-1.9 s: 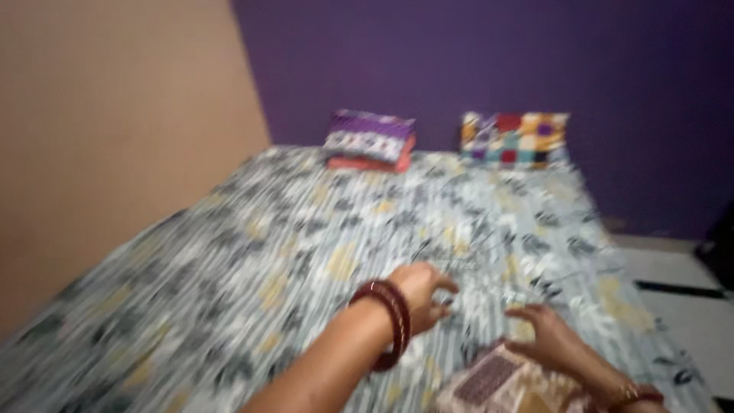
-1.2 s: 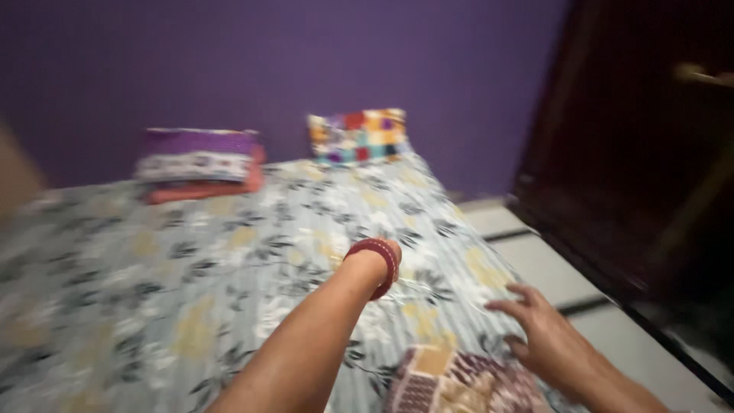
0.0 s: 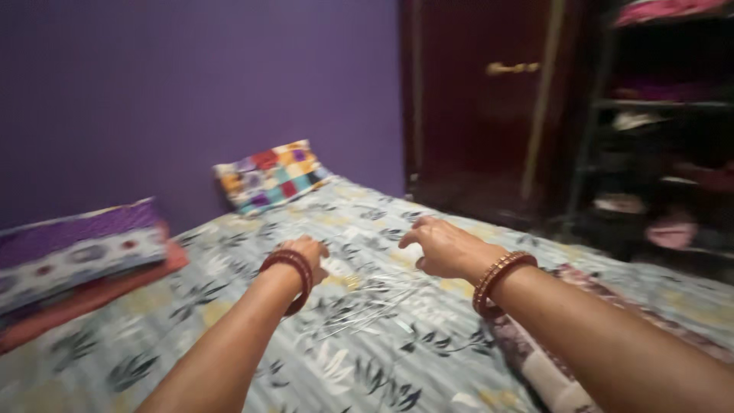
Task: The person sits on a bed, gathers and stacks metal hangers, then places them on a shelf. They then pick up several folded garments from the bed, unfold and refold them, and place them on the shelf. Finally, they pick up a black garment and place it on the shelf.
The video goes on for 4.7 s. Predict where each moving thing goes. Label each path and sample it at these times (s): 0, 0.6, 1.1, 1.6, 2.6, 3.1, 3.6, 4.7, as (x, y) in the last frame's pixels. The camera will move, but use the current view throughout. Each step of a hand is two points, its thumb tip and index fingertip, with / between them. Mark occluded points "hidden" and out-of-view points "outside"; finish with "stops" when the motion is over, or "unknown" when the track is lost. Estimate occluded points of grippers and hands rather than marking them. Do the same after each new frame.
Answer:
bunch of metal hangers: (367, 301) (367, 301) (383, 322) (377, 386) (405, 374) (405, 374) (453, 322) (472, 341)
left hand: (327, 274)/(329, 254) (378, 292)/(359, 262) (385, 319)/(353, 285) (357, 400)/(357, 364) (395, 275)/(352, 276) (409, 272)/(412, 287) (402, 346)/(390, 340) (377, 401)/outside
right hand: (421, 265)/(402, 244) (405, 285)/(395, 258) (415, 312)/(401, 282) (447, 374)/(446, 367) (433, 327)/(437, 307) (426, 259)/(415, 277) (432, 274)/(421, 274) (448, 304)/(431, 299)

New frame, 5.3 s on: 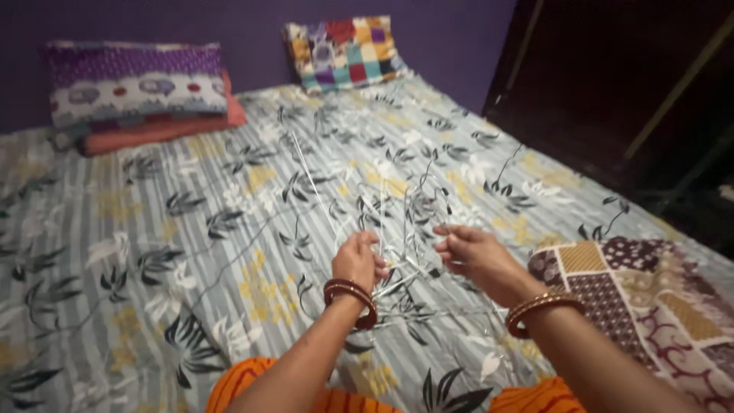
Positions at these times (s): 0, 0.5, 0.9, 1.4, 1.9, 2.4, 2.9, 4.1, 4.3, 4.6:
bunch of metal hangers: (461, 270) (449, 266) (435, 257) (444, 258) (426, 253) (460, 277) (442, 273) (477, 271) stops
metal wire hanger: (344, 201) (385, 213) (415, 226) (403, 225) hidden hidden hidden hidden hidden hidden
metal wire hanger: hidden hidden hidden hidden hidden hidden hidden (394, 222) (340, 210) (351, 185)
left hand: (365, 234)/(376, 241) (385, 225)/(373, 228) (415, 208)/(416, 204) (402, 209)/(406, 208) (421, 205)/(429, 211) (381, 247)/(381, 249) (347, 337)/(353, 322) (373, 227)/(366, 234) (347, 211)/(345, 223) (344, 203)/(350, 217)
right hand: (450, 238)/(436, 233) (444, 231)/(430, 227) (426, 240)/(422, 232) (432, 233)/(429, 226) (424, 214)/(419, 207) (446, 227)/(437, 225) (429, 233)/(420, 231) (464, 219)/(463, 228) stops

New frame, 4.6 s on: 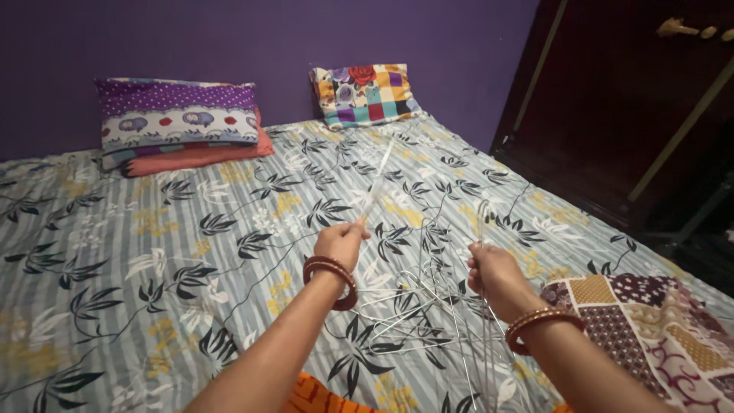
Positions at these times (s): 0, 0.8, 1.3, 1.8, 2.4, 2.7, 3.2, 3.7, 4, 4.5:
bunch of metal hangers: (482, 296) (470, 251) (473, 272) (479, 242) (499, 257) (496, 272) (509, 271) (534, 276) (505, 281) (474, 252)
metal wire hanger: (369, 206) (468, 193) (413, 190) (429, 177) hidden hidden hidden hidden hidden hidden
left hand: (362, 223)/(366, 237) (425, 221)/(428, 240) (390, 220)/(396, 236) (390, 218)/(398, 226) (394, 296)/(390, 290) (384, 307)/(384, 300) (401, 298)/(385, 306) (389, 237)/(369, 248) (379, 201)/(364, 222) (466, 255)/(461, 274)
right hand: (473, 246)/(472, 256) (463, 219)/(460, 218) (485, 206)/(471, 218) (506, 187)/(476, 203) (493, 209)/(479, 208) (486, 223)/(476, 225) (496, 226)/(486, 230) (522, 219)/(509, 222) (499, 218)/(487, 225) (473, 196)/(473, 195)

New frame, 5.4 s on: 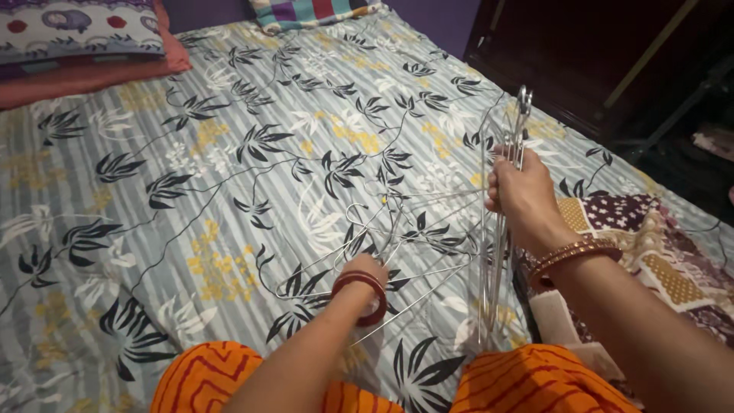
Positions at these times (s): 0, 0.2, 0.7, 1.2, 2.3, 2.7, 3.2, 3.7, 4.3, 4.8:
bunch of metal hangers: (502, 212) (502, 217) (491, 209) (477, 225) (467, 321) (466, 338) (464, 314) (458, 306) (446, 296) (466, 295)
metal wire hanger: (419, 224) (415, 211) (404, 166) (386, 173) (413, 273) (425, 286) hidden hidden hidden hidden
metal wire hanger: (407, 293) (407, 293) (407, 293) (407, 293) (407, 293) (407, 293) (407, 293) (397, 294) (396, 280) (407, 271)
left hand: (385, 268)/(374, 273) (383, 223)/(380, 233) (381, 163)/(389, 171) (362, 191)/(356, 196) (406, 321)/(383, 287) (430, 322)/(401, 303) (457, 308)/(457, 317) (384, 329)/(378, 308) (384, 327)/(361, 310) (399, 240)/(400, 252)
right hand: (499, 161)/(497, 158) (495, 166)/(490, 162) (482, 152)/(481, 154) (466, 162)/(459, 179) (466, 287)/(455, 272) (466, 292)/(447, 275) (477, 283)/(465, 270) (453, 277)/(448, 257) (437, 272)/(431, 260) (468, 260)/(461, 247)

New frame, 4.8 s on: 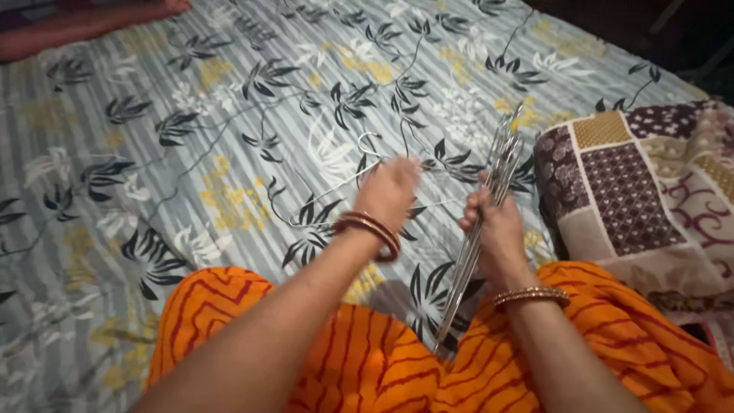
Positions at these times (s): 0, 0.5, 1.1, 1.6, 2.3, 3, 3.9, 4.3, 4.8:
bunch of metal hangers: (482, 224) (467, 229) (456, 227) (453, 224) (435, 183) (383, 136) (450, 38) (392, 85) (431, 118)
left hand: (410, 168)/(412, 183) (434, 257)/(408, 245) (347, 240)/(307, 186) (352, 246)/(327, 207) (421, 160)/(408, 167) (404, 150)/(385, 164) (395, 144)/(389, 163) (372, 95)/(356, 127) (447, 131)/(424, 134)
right hand: (484, 187)/(477, 175) (465, 204)/(462, 188) (444, 202)/(441, 195) (432, 213)/(435, 193) (443, 138)/(431, 145) (403, 82)/(431, 79) outside/(492, 49) (454, 38)/(444, 93) (456, 149)/(511, 115)

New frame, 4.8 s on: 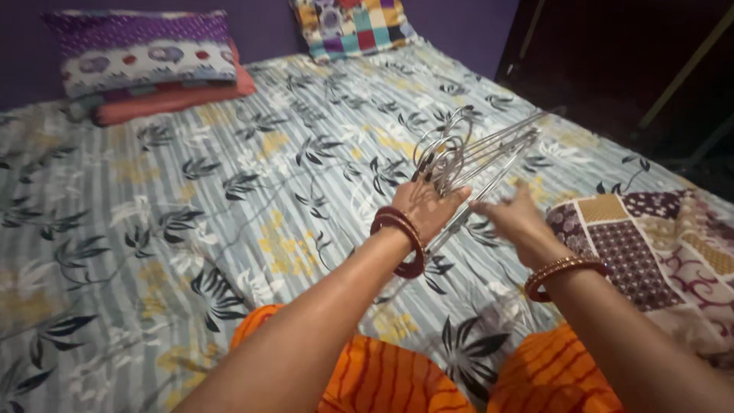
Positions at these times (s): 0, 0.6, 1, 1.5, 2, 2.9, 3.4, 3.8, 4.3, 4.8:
bunch of metal hangers: (453, 184) (415, 263) (412, 264) (418, 263) (384, 204) (386, 209) (390, 205) (393, 207) (389, 209) (387, 215)
left hand: (467, 195)/(446, 196) (420, 274)/(402, 268) (406, 260)/(399, 264) (418, 266)/(405, 263) (339, 209)/(325, 193) (326, 213)/(293, 195) (330, 219)/(305, 200) (326, 216)/(312, 205) (343, 218)/(296, 189) (327, 212)/(302, 201)
right hand: (473, 209)/(517, 185) (457, 278)/(454, 220) (426, 270)/(432, 250) (435, 267)/(443, 258) (399, 211)/(410, 208) (406, 212)/(424, 221) (412, 210)/(432, 214) (419, 213)/(438, 217) (419, 222)/(431, 224) (420, 224)/(434, 225)

